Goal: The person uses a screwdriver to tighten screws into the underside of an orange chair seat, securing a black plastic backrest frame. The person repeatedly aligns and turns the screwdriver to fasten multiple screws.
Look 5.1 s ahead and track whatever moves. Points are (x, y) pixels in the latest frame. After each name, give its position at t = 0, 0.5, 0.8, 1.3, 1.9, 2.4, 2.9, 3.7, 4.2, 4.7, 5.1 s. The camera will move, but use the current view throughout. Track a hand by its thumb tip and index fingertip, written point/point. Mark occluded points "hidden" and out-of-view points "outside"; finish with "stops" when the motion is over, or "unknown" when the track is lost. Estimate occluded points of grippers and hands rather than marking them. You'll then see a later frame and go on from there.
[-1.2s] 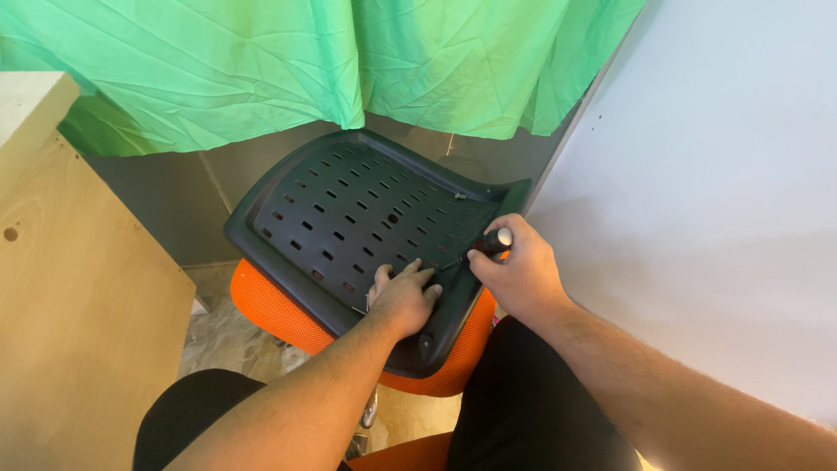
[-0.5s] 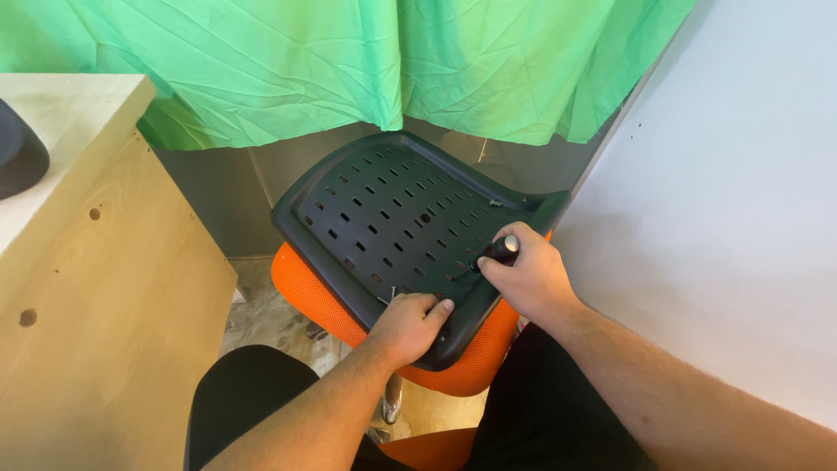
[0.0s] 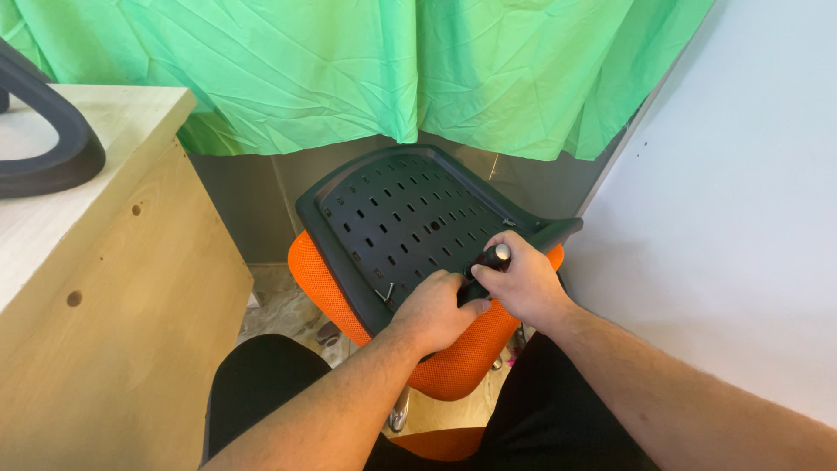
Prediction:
black-handled screwdriver: (487, 267) (495, 256) (510, 257) (506, 261) (453, 263) (422, 265) (409, 267) (387, 291) (398, 289) (373, 283) (392, 292)
orange swivel chair seat: (418, 314) (432, 318) (428, 314) (426, 310) (406, 317) (398, 317) (391, 320) (394, 311) stops
left hand: (487, 306)/(468, 291) (448, 290)/(430, 280) (489, 282)/(487, 269) (465, 292)/(480, 273) (410, 282)/(405, 275) (364, 274)/(370, 263) (395, 294)/(398, 269) (394, 297)/(392, 280) (390, 295)/(399, 273) (367, 287)/(378, 264) (396, 300)/(399, 281)
right hand: (477, 270)/(486, 257) (484, 262)/(492, 244) (506, 265)/(507, 240) (503, 273)/(506, 251) (450, 269)/(451, 256) (423, 277)/(417, 254) (408, 289)/(399, 257) (465, 325)/(453, 314) (454, 321)/(457, 320) (448, 342)/(446, 339) (450, 339)/(447, 334)

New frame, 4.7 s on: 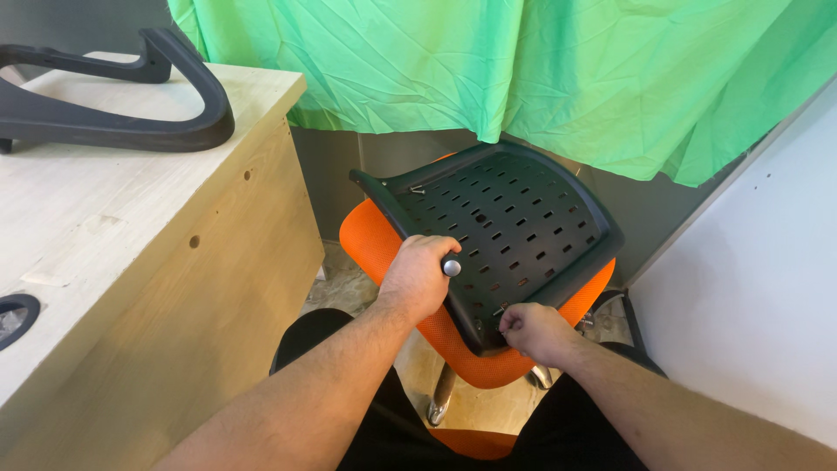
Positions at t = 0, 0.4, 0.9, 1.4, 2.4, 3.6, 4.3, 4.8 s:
black-handled screwdriver: (450, 267) (467, 278) (471, 284) (470, 287) (471, 285) (561, 276) (556, 271) (541, 271)
left hand: (444, 269)/(457, 250) (470, 285)/(474, 269) (472, 293)/(476, 278) (469, 294)/(476, 279) (466, 292)/(476, 275) (485, 322)/(485, 318) stops
right hand: (508, 337)/(506, 333) (510, 334)/(507, 329) (503, 331)/(502, 327) (506, 334)/(514, 337) (498, 330)/(512, 339) (559, 273)/(569, 260) (550, 269)/(562, 254) (543, 271)/(543, 229)

